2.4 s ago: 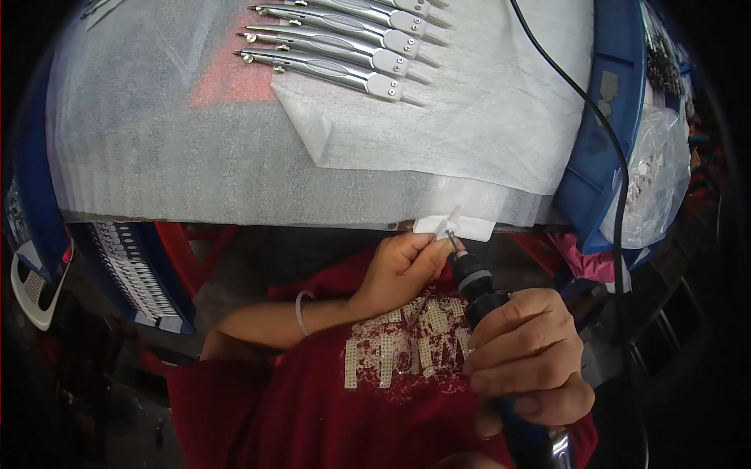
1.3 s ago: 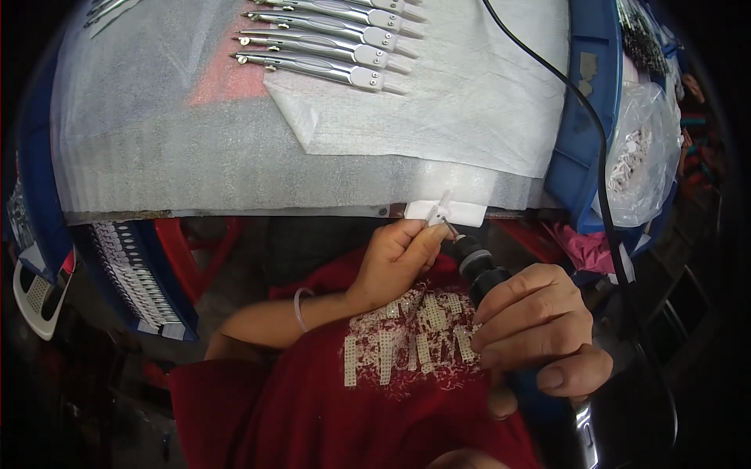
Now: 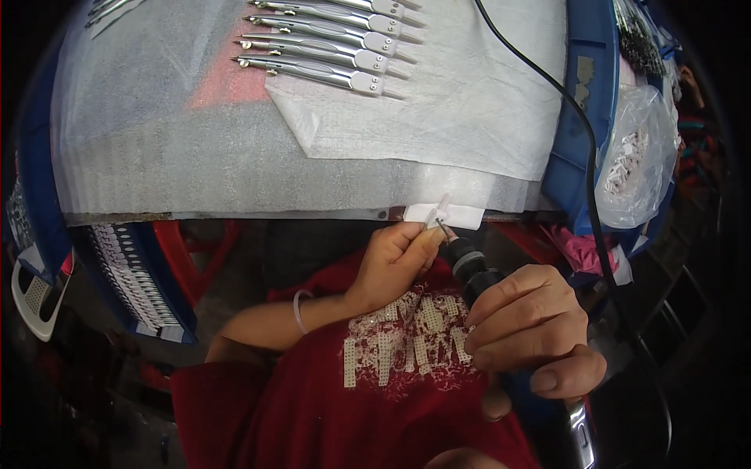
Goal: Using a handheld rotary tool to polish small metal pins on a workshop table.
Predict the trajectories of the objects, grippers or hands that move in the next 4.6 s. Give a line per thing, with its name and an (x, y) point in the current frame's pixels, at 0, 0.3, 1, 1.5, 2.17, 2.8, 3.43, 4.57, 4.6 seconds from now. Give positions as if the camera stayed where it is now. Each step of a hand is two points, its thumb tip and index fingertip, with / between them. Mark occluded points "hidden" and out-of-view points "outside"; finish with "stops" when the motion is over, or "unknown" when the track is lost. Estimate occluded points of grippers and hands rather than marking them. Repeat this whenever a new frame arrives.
black and blue corded rotary tool: (512, 331) (509, 328) (521, 331) (521, 322) (595, 291) (570, 176) (601, 212) (574, 232) (577, 236)
left hand: (436, 233)/(449, 240) (438, 234)/(450, 242) (435, 231)/(448, 240) (437, 231)/(449, 242) (429, 204)/(450, 225) (427, 210)/(435, 232) unknown
right hand: (475, 414)/(541, 379) (473, 403)/(528, 372) (480, 403)/(550, 369) (487, 401)/(549, 363) (555, 301)/(605, 242) (528, 232)/(532, 178) (546, 237)/(558, 177) (501, 267)/(526, 200) (502, 271)/(528, 204)

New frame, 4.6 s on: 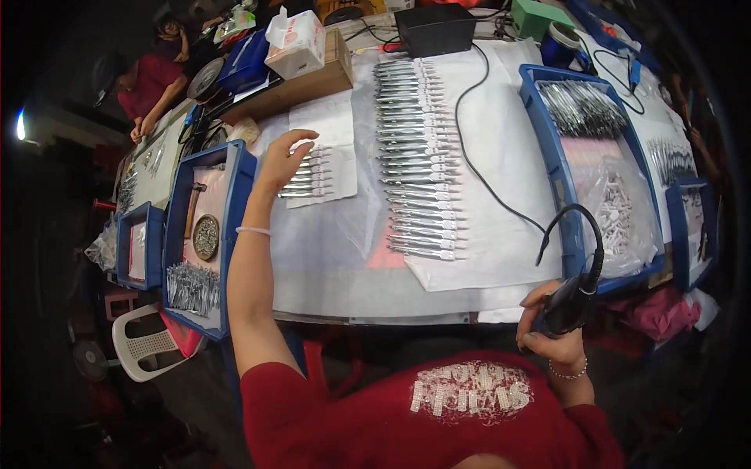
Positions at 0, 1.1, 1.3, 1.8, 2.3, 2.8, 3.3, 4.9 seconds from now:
black and blue corded rotary tool: (566, 307) (562, 329) (560, 331) (601, 324) (550, 331) (540, 317) (537, 323) (521, 346)
metal compass with white head: (419, 178) (416, 175) (416, 179) (440, 244) (487, 340) (487, 335) (488, 334) (494, 336)
left hand: (309, 147)/(314, 138) (433, 186)/(432, 174) (433, 189)/(431, 177) (449, 255)/(450, 226) (492, 331)/(502, 341) (481, 315)/(501, 329) (481, 314)/(500, 329) (501, 332)/(512, 341)
right hand: (522, 342)/(529, 302) (523, 355)/(531, 338) (522, 356)/(531, 340) (549, 348)/(563, 307) (512, 347)/(524, 320) (515, 333)/(521, 309) (508, 341)/(516, 315) (505, 391)/(531, 355)

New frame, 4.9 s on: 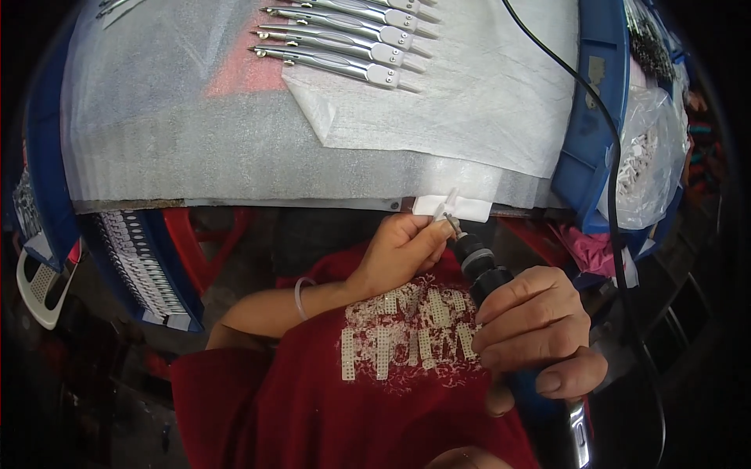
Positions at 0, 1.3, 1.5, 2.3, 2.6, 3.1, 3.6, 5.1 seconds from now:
black and blue corded rotary tool: (519, 331) (525, 342) (533, 353) (517, 338) (525, 333) (519, 335) (512, 337) (595, 312)
metal compass with white head: (432, 227) (438, 236) (439, 236) (437, 236) (438, 233) (436, 232) (436, 232) (430, 212)
left hand: (445, 224)/(456, 240) (453, 234)/(462, 251) (453, 234)/(463, 249) (451, 238)/(459, 250) (451, 234)/(459, 248) (448, 231)/(455, 249) (449, 231)/(451, 253) (443, 206)/(456, 210)
right hand: (476, 400)/(545, 378) (477, 409)/(547, 383) (488, 417)/(556, 393) (478, 415)/(534, 374) (482, 411)/(543, 370) (476, 408)/(541, 378) (468, 402)/(522, 370) (586, 359)/(645, 291)

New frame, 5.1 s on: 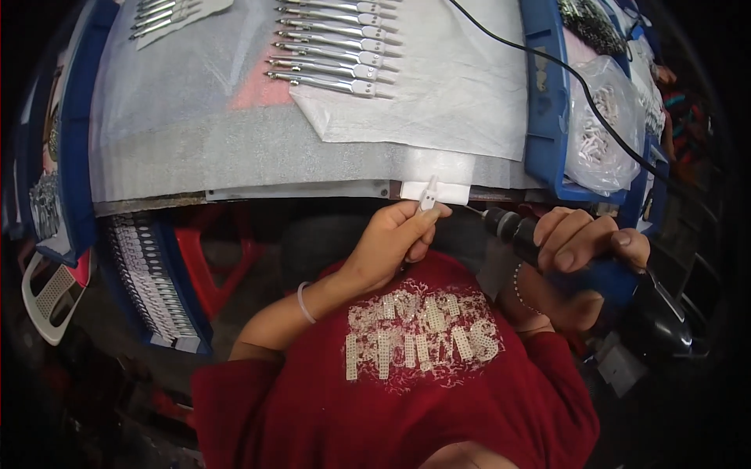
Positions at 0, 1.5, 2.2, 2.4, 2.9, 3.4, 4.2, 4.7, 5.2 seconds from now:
black and blue corded rotary tool: (581, 264) (589, 252) (580, 305) (586, 304) (592, 288) (517, 248) (526, 241) (525, 274) (499, 264)
metal compass with white head: (420, 218) outside outside outside outside outside hidden hidden hidden
metal compass with white head: hidden outside outside outside (457, 194) (430, 230) (425, 213) (420, 214) (420, 219)
left hand: (432, 212)/(446, 217) outside outside (362, 2)/outside (421, 203)/(438, 167) (424, 213)/(439, 230) (420, 202)/(440, 222) (431, 213)/(442, 231) (432, 221)/(443, 235)
right hand: (584, 317)/(627, 229) (524, 252)/(557, 197) (507, 286)/(559, 247) (518, 293)/(561, 250) (524, 284)/(569, 234) (460, 248)/(482, 209) (461, 246)/(483, 198) (505, 340)/(564, 276) (474, 338)/(531, 285)

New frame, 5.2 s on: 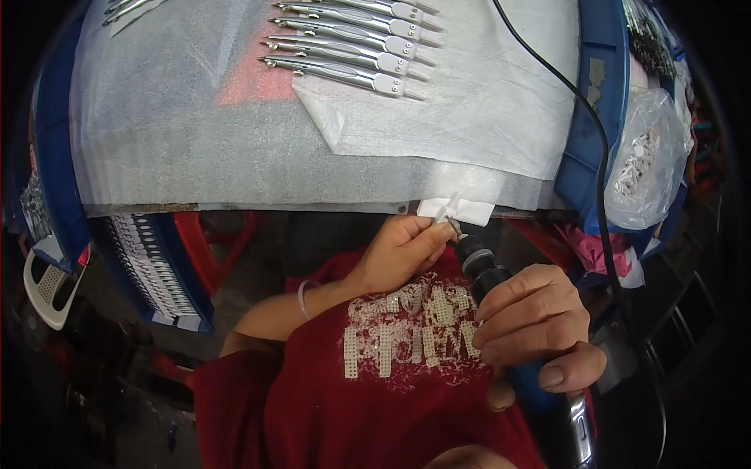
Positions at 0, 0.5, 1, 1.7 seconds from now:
black and blue corded rotary tool: (519, 334) (512, 344) (520, 353) (536, 348)
metal compass with white head: (435, 229) (441, 235) stops
left hand: (447, 228)/(457, 243) (452, 235)/(459, 251) (459, 238)/(460, 259) (456, 234)/(468, 246)
right hand: (477, 399)/(545, 374) (461, 401)/(518, 375) (467, 401)/(525, 381) (493, 408)/(557, 378)

